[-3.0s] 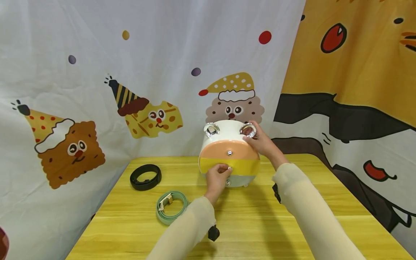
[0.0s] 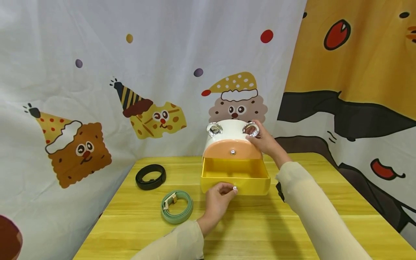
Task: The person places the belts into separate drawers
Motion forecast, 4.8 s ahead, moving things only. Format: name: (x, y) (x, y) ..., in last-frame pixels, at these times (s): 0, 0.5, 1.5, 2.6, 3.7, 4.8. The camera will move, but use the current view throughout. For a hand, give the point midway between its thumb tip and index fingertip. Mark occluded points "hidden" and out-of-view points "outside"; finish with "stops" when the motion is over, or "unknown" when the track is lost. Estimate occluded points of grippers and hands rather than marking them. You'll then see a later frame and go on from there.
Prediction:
left hand: (238, 190) (233, 189) (193, 181) (167, 194) (169, 210) (173, 215)

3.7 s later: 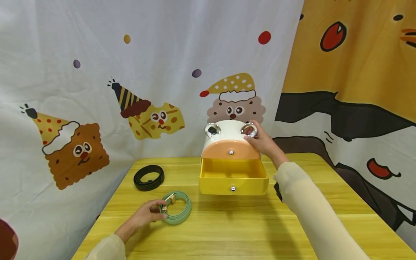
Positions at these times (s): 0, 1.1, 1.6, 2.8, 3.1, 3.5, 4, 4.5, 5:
coiled green belt: (176, 207) (176, 207) (177, 205) (171, 186) (172, 176) (179, 168) (193, 162) (210, 163) (222, 166)
left hand: (168, 211) (171, 215) (171, 215) (166, 195) (167, 186) (173, 177) (187, 171) (203, 171) (215, 173)

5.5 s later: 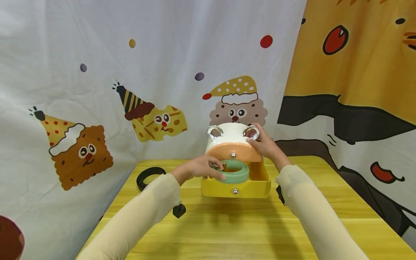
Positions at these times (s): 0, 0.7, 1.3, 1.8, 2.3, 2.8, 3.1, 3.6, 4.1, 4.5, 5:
left hand: (225, 176) (231, 174) (231, 174) (230, 174) (228, 166) (226, 163) (223, 165) (225, 173) (229, 182) (229, 185) (233, 193)

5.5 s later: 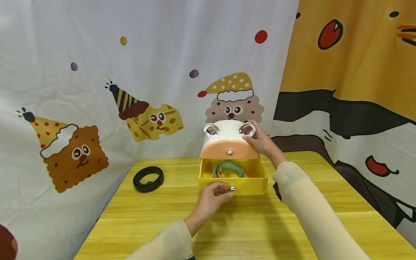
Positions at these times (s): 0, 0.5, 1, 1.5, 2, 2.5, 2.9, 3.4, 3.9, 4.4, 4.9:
yellow drawer: (233, 181) (233, 181) (232, 180) (232, 180) (232, 180) (232, 178) (232, 177) (233, 174) (232, 171) (232, 169) (232, 167)
left hand: (233, 192) (235, 191) (235, 190) (234, 190) (234, 188) (234, 187) (234, 185) (234, 180) (233, 176) (233, 172) (232, 169)
right hand: (247, 128) (247, 128) (247, 128) (247, 138) (248, 139) (249, 137) stops

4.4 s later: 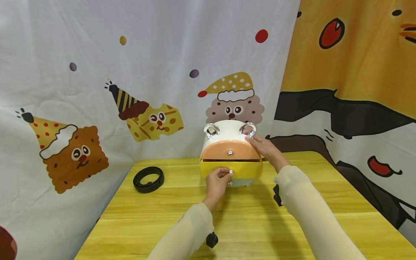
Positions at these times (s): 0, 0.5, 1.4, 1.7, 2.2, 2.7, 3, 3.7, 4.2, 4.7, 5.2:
left hand: (233, 173) (232, 170) (231, 171) (228, 176) (230, 182) (232, 184) stops

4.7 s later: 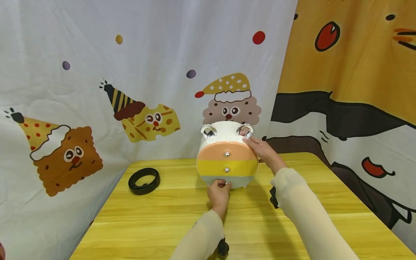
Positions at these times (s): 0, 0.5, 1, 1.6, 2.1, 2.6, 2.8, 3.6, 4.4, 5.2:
gray-green drawer: (233, 181) (232, 183) (230, 184) (229, 187) (229, 191) (229, 196) stops
left hand: (230, 184) (230, 186) (230, 189) (232, 195) (233, 202) (233, 210) (232, 212) (231, 216) (206, 209) (173, 195)

